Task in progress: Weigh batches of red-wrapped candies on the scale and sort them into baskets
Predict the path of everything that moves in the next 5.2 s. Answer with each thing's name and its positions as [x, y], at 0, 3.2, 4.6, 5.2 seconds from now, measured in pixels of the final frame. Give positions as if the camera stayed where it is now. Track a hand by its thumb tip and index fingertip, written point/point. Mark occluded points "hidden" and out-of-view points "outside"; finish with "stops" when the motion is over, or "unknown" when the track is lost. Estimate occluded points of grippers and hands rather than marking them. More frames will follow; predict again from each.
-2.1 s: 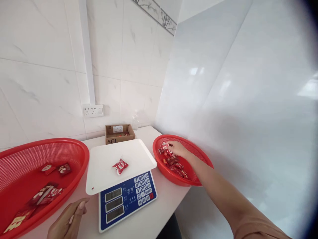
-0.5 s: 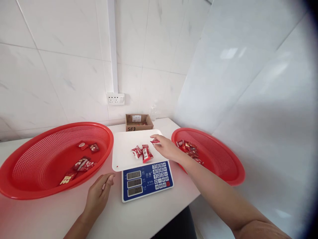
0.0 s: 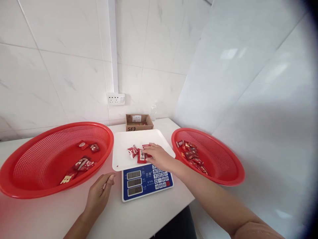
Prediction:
left hand: [113, 178]/[115, 177] [112, 176]/[115, 176] [115, 166]/[111, 155] [117, 144]/[122, 140]
right hand: [147, 158]/[141, 152] [192, 153]/[185, 150] [197, 161]/[194, 153] [198, 161]/[195, 154]

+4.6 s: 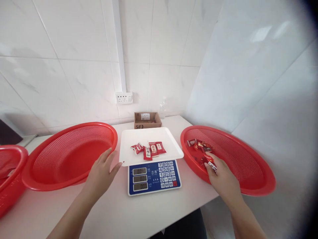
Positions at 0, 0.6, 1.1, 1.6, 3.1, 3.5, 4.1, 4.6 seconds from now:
red candy with narrow white label: [148, 153] [148, 153] [148, 152] hidden [83, 153] stops
red candy with white label: [160, 147] [160, 147] [160, 147] [160, 147] [119, 141] [105, 152] stops
red candy with black lettering on white: [211, 165] [213, 165] [213, 165] [214, 165] [214, 165] [213, 165] [164, 149] [147, 150]
left hand: [120, 161]/[117, 151] [122, 141]/[128, 137] [152, 155]/[152, 148] [120, 137]/[125, 134] [116, 141]/[118, 133] [107, 160]/[114, 152] [108, 160]/[112, 152] [106, 171]/[112, 166]
right hand: [208, 162]/[206, 153] [209, 162]/[206, 154] [209, 162]/[205, 154] [209, 161]/[205, 154] [209, 162]/[205, 154] [208, 162]/[205, 154] [161, 148]/[157, 139] [143, 144]/[146, 143]

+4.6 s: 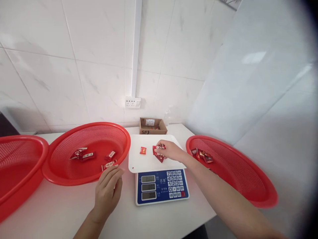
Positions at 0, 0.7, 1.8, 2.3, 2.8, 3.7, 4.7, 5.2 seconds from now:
red candy with black lettering on white: [160, 157] [152, 162] stops
pinkish red dotted candy: hidden hidden hidden hidden [214, 145] [164, 157] stops
shiny red candy packet: hidden hidden hidden hidden hidden [166, 140] [148, 208] [156, 218]
left hand: [118, 176]/[125, 172] [118, 175]/[124, 171] [112, 170]/[113, 163] unknown
right hand: [154, 151]/[156, 150] [151, 159]/[150, 144] unknown

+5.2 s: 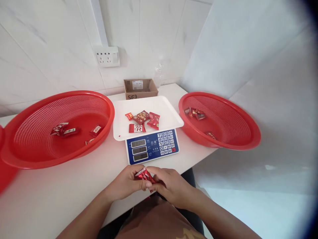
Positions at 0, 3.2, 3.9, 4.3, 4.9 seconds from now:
shiny red candy packet: [145, 176] [139, 179] [142, 173] [144, 177] [217, 134]
small orange candy: hidden hidden [152, 159] [148, 171] [219, 124]
red plastic basket: outside outside outside outside [21, 132]
left hand: [153, 184]/[151, 183] [145, 192]/[143, 185] [146, 175]/[141, 172] [151, 185]/[151, 174] [64, 151]/[67, 146]
right hand: [150, 185]/[142, 175] [192, 113]/[194, 115] [153, 163]/[158, 163] [146, 182]/[150, 175] [208, 132]/[212, 132]

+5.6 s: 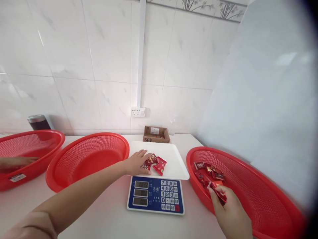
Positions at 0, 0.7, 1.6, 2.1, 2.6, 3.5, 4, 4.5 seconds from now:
dark red gold-patterned candy: [151, 159] [137, 145] [106, 160] stops
red candy with black lettering on white: [145, 167] hidden hidden [104, 178] stops
pinkish red dotted candy: [160, 165] [160, 165] [166, 167] [126, 173] [79, 181] stops
shiny red candy packet: [217, 193] [217, 195] [219, 197] [187, 179] [161, 165] [151, 165] stops
small orange candy: [218, 184] [217, 186] [218, 187] [185, 170] [159, 156] [146, 160] stops
long red candy with white circles: [199, 165] [199, 165] [199, 165] [199, 165] [199, 165] [199, 165] [203, 161] [207, 156]
left hand: [151, 174]/[152, 155] [137, 150]/[140, 145] [161, 170]/[167, 168] [110, 167]/[113, 159] [122, 191]/[129, 187] [121, 196]/[128, 191] unknown

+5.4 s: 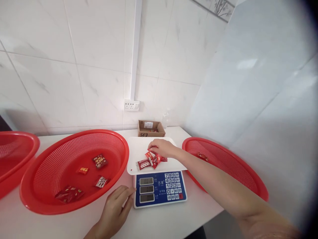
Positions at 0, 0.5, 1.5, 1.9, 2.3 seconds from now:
bunch of red candies: [159, 157] [159, 154] [167, 153] [158, 148] [157, 151]
right hand: [152, 149]/[149, 151] [154, 148]/[151, 147] [163, 143]/[164, 144] [155, 141]/[154, 142] [154, 141]/[152, 143]

